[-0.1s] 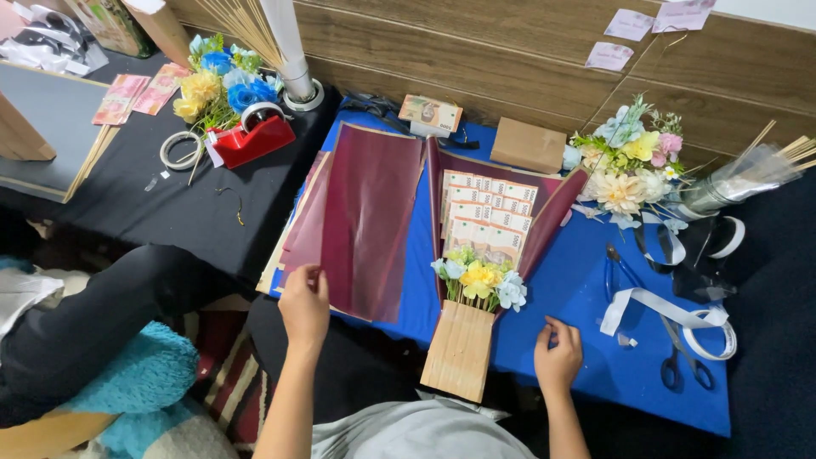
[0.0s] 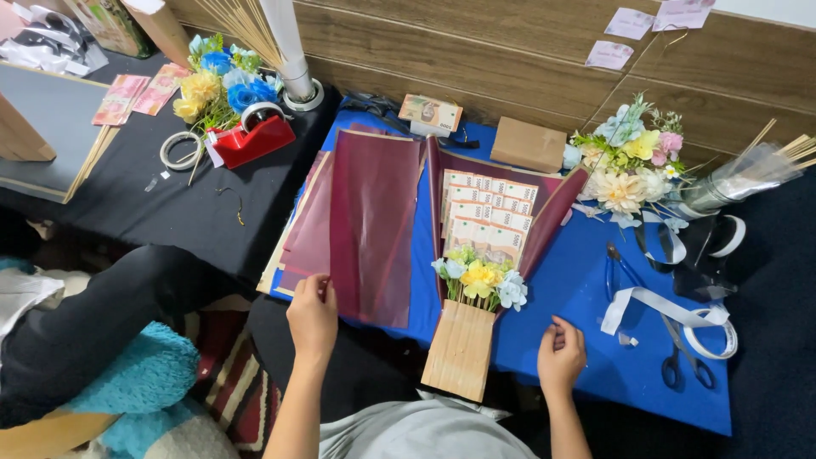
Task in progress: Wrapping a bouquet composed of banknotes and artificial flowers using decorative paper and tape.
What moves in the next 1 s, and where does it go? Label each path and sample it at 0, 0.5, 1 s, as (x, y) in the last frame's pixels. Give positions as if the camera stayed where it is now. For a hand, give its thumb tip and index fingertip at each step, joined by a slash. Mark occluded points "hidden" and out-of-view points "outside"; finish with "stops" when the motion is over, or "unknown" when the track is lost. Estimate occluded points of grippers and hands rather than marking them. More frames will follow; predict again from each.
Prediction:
maroon wrapping paper sheet: (372, 227) (381, 242) (387, 239)
left hand: (327, 284)/(326, 278) (360, 307)/(363, 297) (405, 336)/(409, 325)
right hand: (554, 330)/(552, 318) (396, 319)/(394, 303) (401, 305)/(394, 296)

